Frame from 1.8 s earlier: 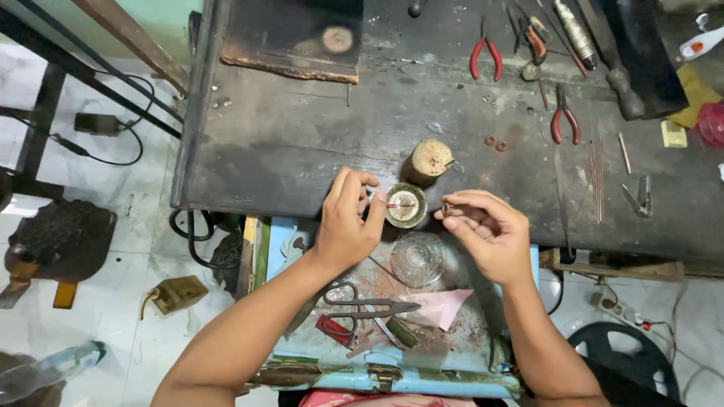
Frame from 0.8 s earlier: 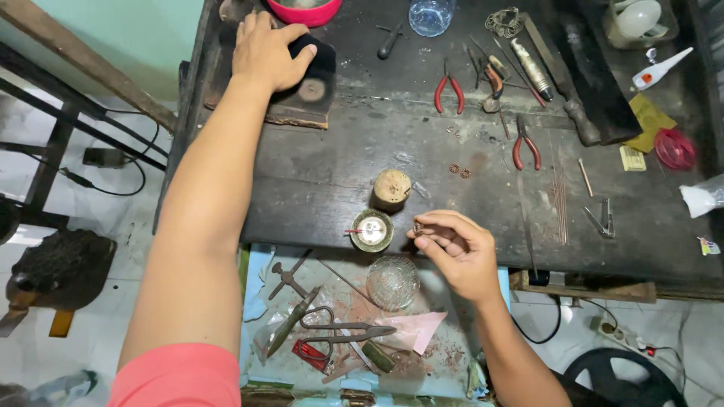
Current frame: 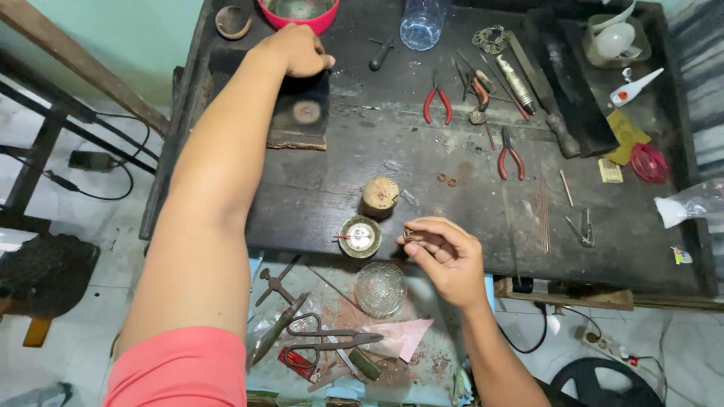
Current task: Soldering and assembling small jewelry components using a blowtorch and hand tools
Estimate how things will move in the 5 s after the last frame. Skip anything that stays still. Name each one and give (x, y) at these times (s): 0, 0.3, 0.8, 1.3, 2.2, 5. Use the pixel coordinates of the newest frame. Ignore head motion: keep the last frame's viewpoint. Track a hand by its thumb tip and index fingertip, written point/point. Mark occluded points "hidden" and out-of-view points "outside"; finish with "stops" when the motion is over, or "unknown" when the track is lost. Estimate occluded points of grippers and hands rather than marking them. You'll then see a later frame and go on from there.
small copper jewelry piece: (408, 235) (407, 235) (405, 236) (401, 239) (284, 161) (296, 148)
scorched black soldering tile: (277, 102) (278, 99) (276, 103) (272, 130) (257, 138) (257, 138)
left hand: (334, 61)/(324, 58) (330, 62)/(332, 63) (335, 68)/(334, 60) (335, 96)/(339, 71) (273, 215)/(270, 200) (292, 214)/(287, 203)
right hand: (407, 248)/(410, 229) (407, 248)/(410, 228) (405, 250)/(406, 231) (402, 253)/(403, 234) (294, 172)/(288, 160) outside

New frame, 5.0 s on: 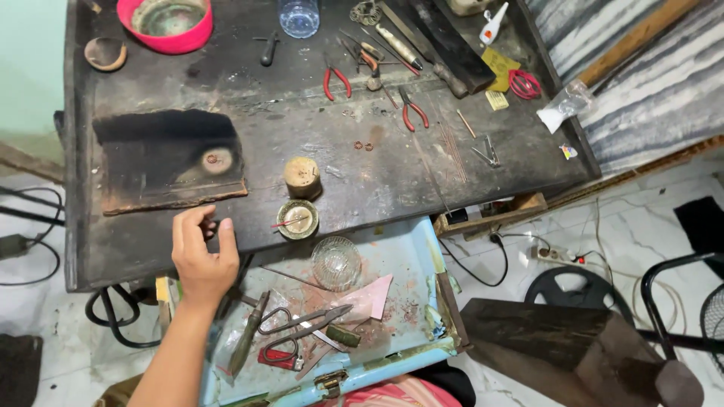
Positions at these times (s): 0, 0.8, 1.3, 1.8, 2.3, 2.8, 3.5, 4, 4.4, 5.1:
light blue workbench drawer: (317, 311) (318, 320) (314, 285) (309, 277) stops
long metal blowtorch: hidden hidden hidden hidden hidden outside (214, 250) (318, 229) (272, 231) (262, 244)
red lighter: (279, 360) (279, 360) (279, 360) (279, 360) (279, 360) (279, 360) (279, 360) (267, 279) (266, 288) (219, 204)
left hand: (222, 220)/(213, 210) outside/(257, 399) (267, 347)/(245, 341) outside/(4, 277) (43, 215)/(64, 218) outside/(7, 339) (205, 296)/(221, 289) (266, 287)/(268, 279) (264, 290)/(259, 290) (213, 191)/(231, 206)
right hand: (666, 329)/(698, 320) (433, 311)/(447, 302) (420, 251)/(430, 246) (298, 313)/(302, 303) (261, 327)/(262, 312) (245, 342)/(232, 327) (250, 313)/(240, 330) (307, 291)/(287, 291) (285, 305)/(287, 250) (273, 314)/(278, 255)

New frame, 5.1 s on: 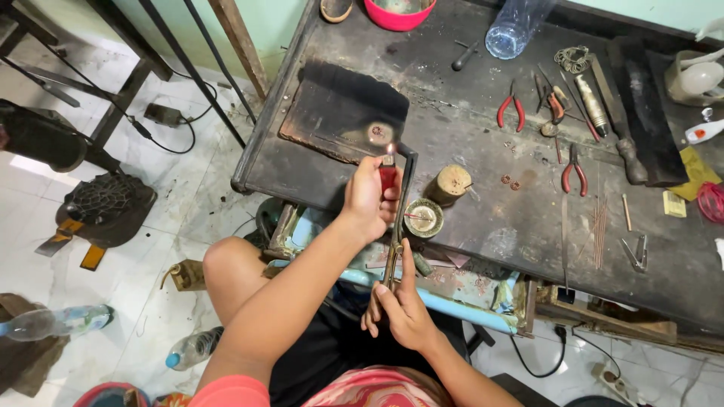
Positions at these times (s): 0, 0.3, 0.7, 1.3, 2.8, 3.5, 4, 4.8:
long metal blowtorch: (398, 226) (390, 225) (387, 221) (359, 193) (358, 188) (356, 171) (353, 174) (358, 177)
red lighter: (388, 176) (381, 175) (370, 245) (357, 238) stops
left hand: (383, 162)/(395, 182) (376, 156)/(389, 178) (364, 226)/(366, 239) (351, 223)/(351, 195) (346, 219)/(353, 191) (343, 204)/(351, 176) (339, 207)/(347, 179) (345, 211)/(351, 183)
right hand: (378, 289)/(406, 242) (372, 288)/(399, 241) (367, 277)/(395, 231) (362, 288)/(350, 237) (370, 285)/(364, 278) (371, 286)/(364, 278) (371, 284)/(369, 281) (371, 285)/(370, 280)

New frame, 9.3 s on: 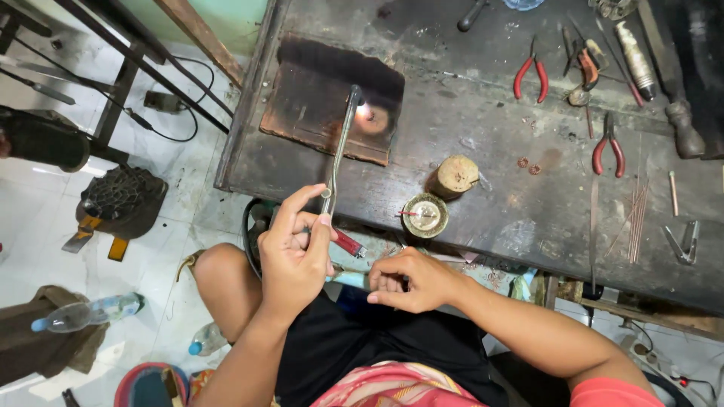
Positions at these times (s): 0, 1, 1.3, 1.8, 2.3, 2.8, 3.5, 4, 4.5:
long metal blowtorch: (333, 181) (352, 192) (354, 184) (328, 173) (333, 190) (352, 194) (327, 177) (352, 188) (337, 183)
left hand: (319, 221)/(324, 189) (336, 231)/(345, 203) (336, 220)/(348, 190) (315, 214)/(322, 182) (320, 231)/(325, 199) (335, 231)/(345, 202) (314, 220)/(318, 185) (336, 230)/(343, 197) (325, 224)/(330, 190)

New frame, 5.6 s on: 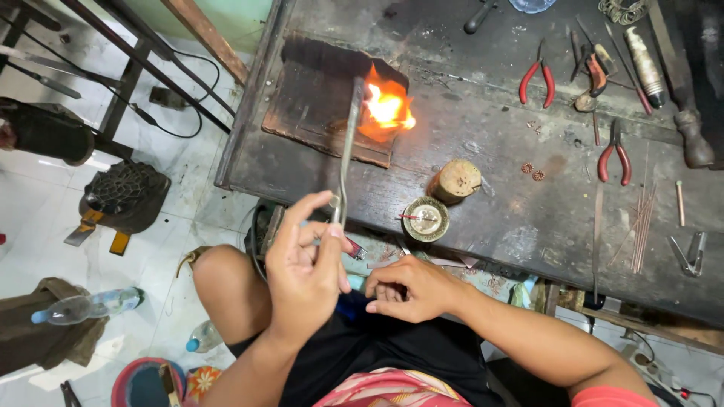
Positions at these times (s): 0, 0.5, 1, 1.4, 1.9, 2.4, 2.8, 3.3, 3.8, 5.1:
left hand: (336, 227)/(332, 197) (339, 229)/(341, 196) (336, 230)/(339, 198) (327, 229)/(327, 198) (326, 214)/(332, 182) (322, 233)/(328, 201) (331, 225)/(337, 194) (319, 225)/(324, 192) (325, 232)/(326, 200) (321, 219)/(322, 185)

